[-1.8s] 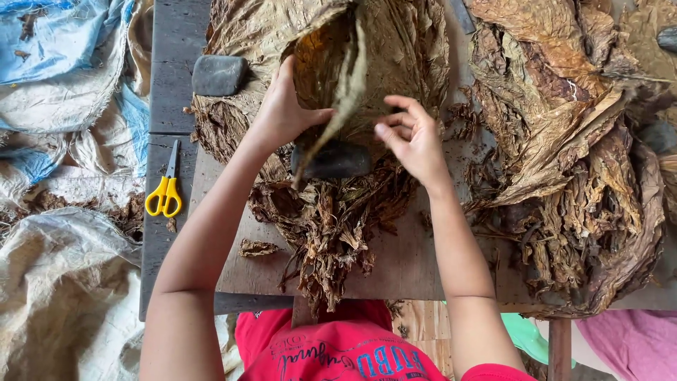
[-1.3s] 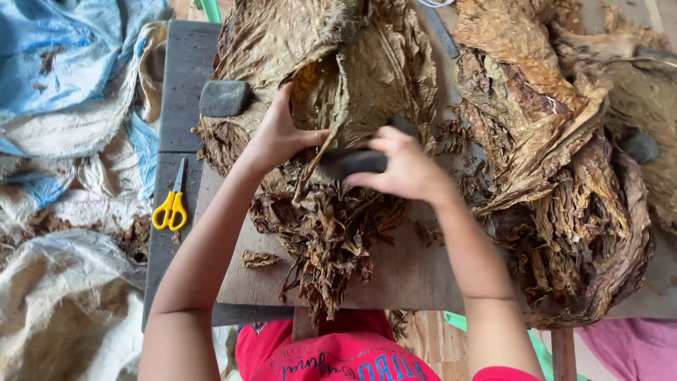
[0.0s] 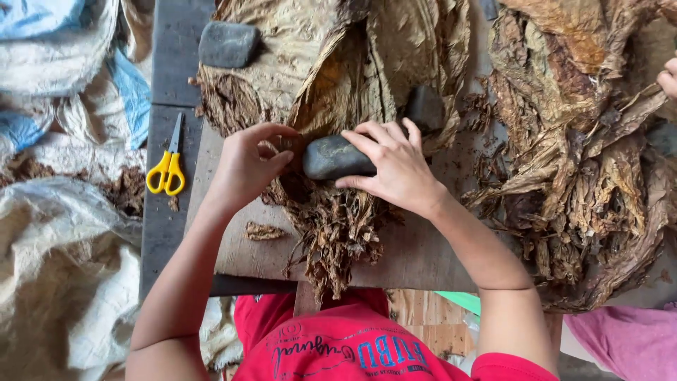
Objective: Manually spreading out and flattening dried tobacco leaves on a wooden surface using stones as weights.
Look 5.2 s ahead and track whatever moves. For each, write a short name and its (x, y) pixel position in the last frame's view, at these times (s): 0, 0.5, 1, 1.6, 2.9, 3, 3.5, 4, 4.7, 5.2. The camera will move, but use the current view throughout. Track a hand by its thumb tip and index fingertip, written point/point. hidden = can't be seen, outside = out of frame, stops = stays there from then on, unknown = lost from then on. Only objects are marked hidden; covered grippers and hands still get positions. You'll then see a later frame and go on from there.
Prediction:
flat squarish gray stone: (227, 44) (227, 44) (227, 44) (227, 44) (227, 44) (227, 44) (237, 38) (280, 2) (267, 22) (267, 22)
olive-tan dried tobacco leaf: (336, 74) (349, 22) (368, 4) (338, 17) (309, 32) (303, 31) (304, 35) (322, 27) (339, 41) (353, 42)
left hand: (288, 158)/(294, 134) (334, 10)/outside outside outside outside (272, 53)/(255, 18) (266, 72)/(249, 18) (297, 30)/outside (396, 34)/outside (441, 96)/(441, 96)
right hand: (333, 187)/(344, 136) (360, 8)/outside outside outside (274, 64)/(269, 32) (275, 64)/(272, 36) (268, 31)/(273, 40) outside (392, 20)/outside (417, 7)/(414, 12)

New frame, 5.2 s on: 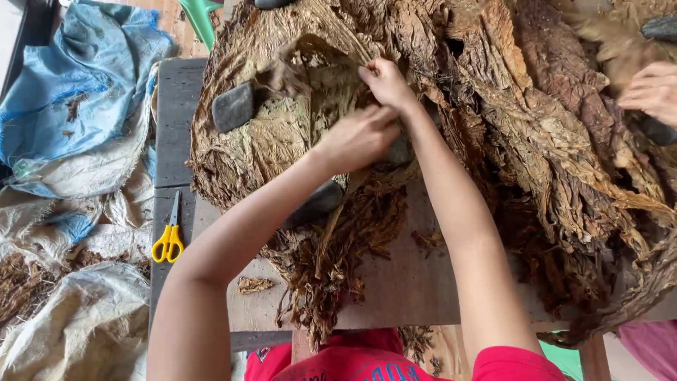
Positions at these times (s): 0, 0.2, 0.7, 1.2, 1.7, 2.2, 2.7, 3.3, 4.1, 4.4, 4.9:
chunky angular gray stone: (398, 149) (396, 151) (388, 155) (328, 120) (334, 119) (365, 111) stops
slim oval dark stone: (272, 2) (272, 2) (272, 2) (272, 2) (272, 2) (272, 2) (272, 2) (272, 2) (272, 2) (272, 2) outside
olive-tan dried tobacco leaf: (312, 106) (306, 105) (326, 108) (318, 116) (324, 119) (329, 123) (317, 124) (303, 111) (303, 109) (310, 111) (308, 118)
left hand: (388, 135)/(389, 135) (378, 175)/(397, 131) (375, 180)/(392, 126) (334, 152)/(326, 105) (340, 153)/(330, 103) (368, 143)/(367, 92) (240, 65)/(252, 44) (247, 14)/(259, 27) (267, 2)/(269, 18) outside/(292, 5) outside
right hand: (357, 69)/(359, 72) (342, 79)/(345, 51) (357, 108)/(356, 94) (380, 122)/(364, 99) (382, 120)/(372, 93) (378, 124)/(379, 92) (376, 98)/(380, 97) (342, 65)/(345, 51) (342, 41)/(341, 41) (327, 14)/(325, 28) (318, 29)/(309, 15)

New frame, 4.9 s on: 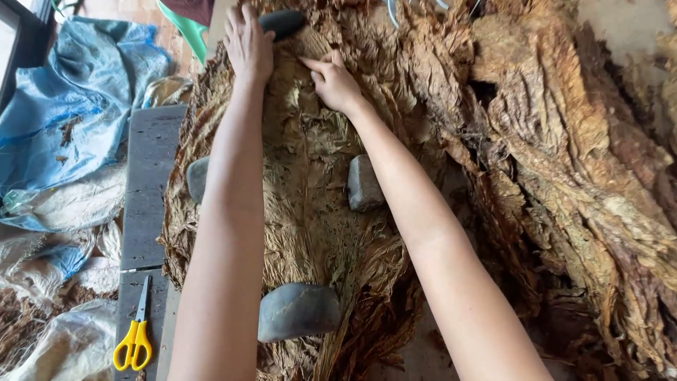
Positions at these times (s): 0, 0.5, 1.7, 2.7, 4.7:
slim oval dark stone: (279, 23) hidden (259, 64) stops
olive-tan dried tobacco leaf: (301, 175) (289, 183) (269, 218) stops
golden-brown dried tobacco leaf: hidden hidden hidden (444, 184) (278, 193)
left hand: (275, 35)/(252, 7) (287, 64)/(276, 24) (324, 111)/(307, 77) (205, 197)/(264, 179) (90, 169)/(190, 140)
right hand: (312, 72)/(303, 55) (308, 77)/(297, 60) (530, 212)/(543, 186) (382, 263)/(363, 177) (357, 75)/(323, 63)

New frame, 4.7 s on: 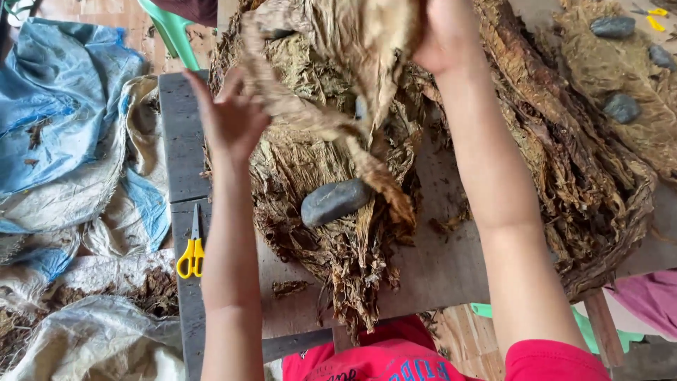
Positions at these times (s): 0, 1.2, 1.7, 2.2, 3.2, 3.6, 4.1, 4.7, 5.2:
large oblong dark stone: (336, 201) (336, 201) (336, 201) (336, 201) (336, 201) (336, 201) (336, 201) (326, 199) (382, 162)
golden-brown dried tobacco leaf: (349, 64) (328, 90) (320, 96) (294, 40) (328, 108) (332, 109) (298, 122) (311, 99) (326, 126)
left hand: (193, 77)/(244, 73) (294, 112)/(269, 89) (290, 163)/(305, 137) (299, 100)/(288, 83) (346, 165)/(334, 133) (332, 177)/(332, 140) (281, 173)/(278, 158) (308, 164)/(282, 138) (368, 204)/(307, 161)
right hand: outside (350, 91)/(340, 83) (331, 74)/(333, 57) outside (333, 147)/(338, 111) (347, 177)/(341, 130) (379, 205)/(375, 192) (328, 220)/(330, 180) (379, 188)/(363, 153)

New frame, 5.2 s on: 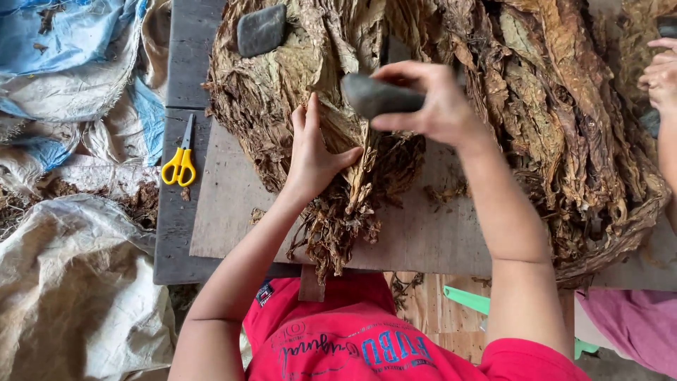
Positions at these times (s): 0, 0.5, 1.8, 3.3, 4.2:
large oblong dark stone: (383, 96) (343, 139) (362, 144) stops
flat squarish gray stone: (261, 30) (261, 30) hidden hidden (263, 4)
golden-brown dried tobacco leaf: (338, 58) (342, 35) (349, 25) (328, 32) (337, 32)
left hand: (364, 153)/(311, 93) (344, 171)/(290, 101) (305, 31)/(317, 13) (239, 21)/(240, 23) (302, 66)/(321, 66)
right hand: (375, 127)/(368, 90) (344, 167)/(339, 124) (317, 48)/(321, 22) (291, 78)/(305, 35) (270, 17)/outside

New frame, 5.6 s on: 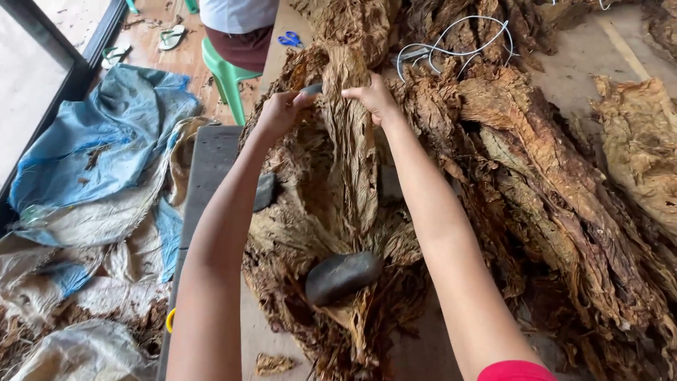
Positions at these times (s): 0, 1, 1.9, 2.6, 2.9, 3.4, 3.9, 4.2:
slim oval dark stone: (313, 90) hidden hidden (325, 90) (324, 73) (359, 50) (340, 73) (338, 75)
golden-brown dried tobacco leaf: (344, 159) (353, 150) (346, 155) (352, 180) (358, 179) (359, 169) (349, 183) (351, 184)
left hand: (311, 96)/(310, 97) (341, 45)/(339, 51) (332, 53)/(332, 54) (314, 104)/(316, 96) (330, 78)/(317, 85) (352, 44)/(347, 56) (339, 86)/(333, 72) (336, 89)/(320, 54)
right hand: (343, 92)/(352, 73) (367, 59)/(363, 58) (350, 72)/(352, 63) (371, 85)/(382, 75) (359, 79)/(369, 71) (379, 46)/(380, 46) (365, 83)/(365, 77) (367, 83)/(379, 77)

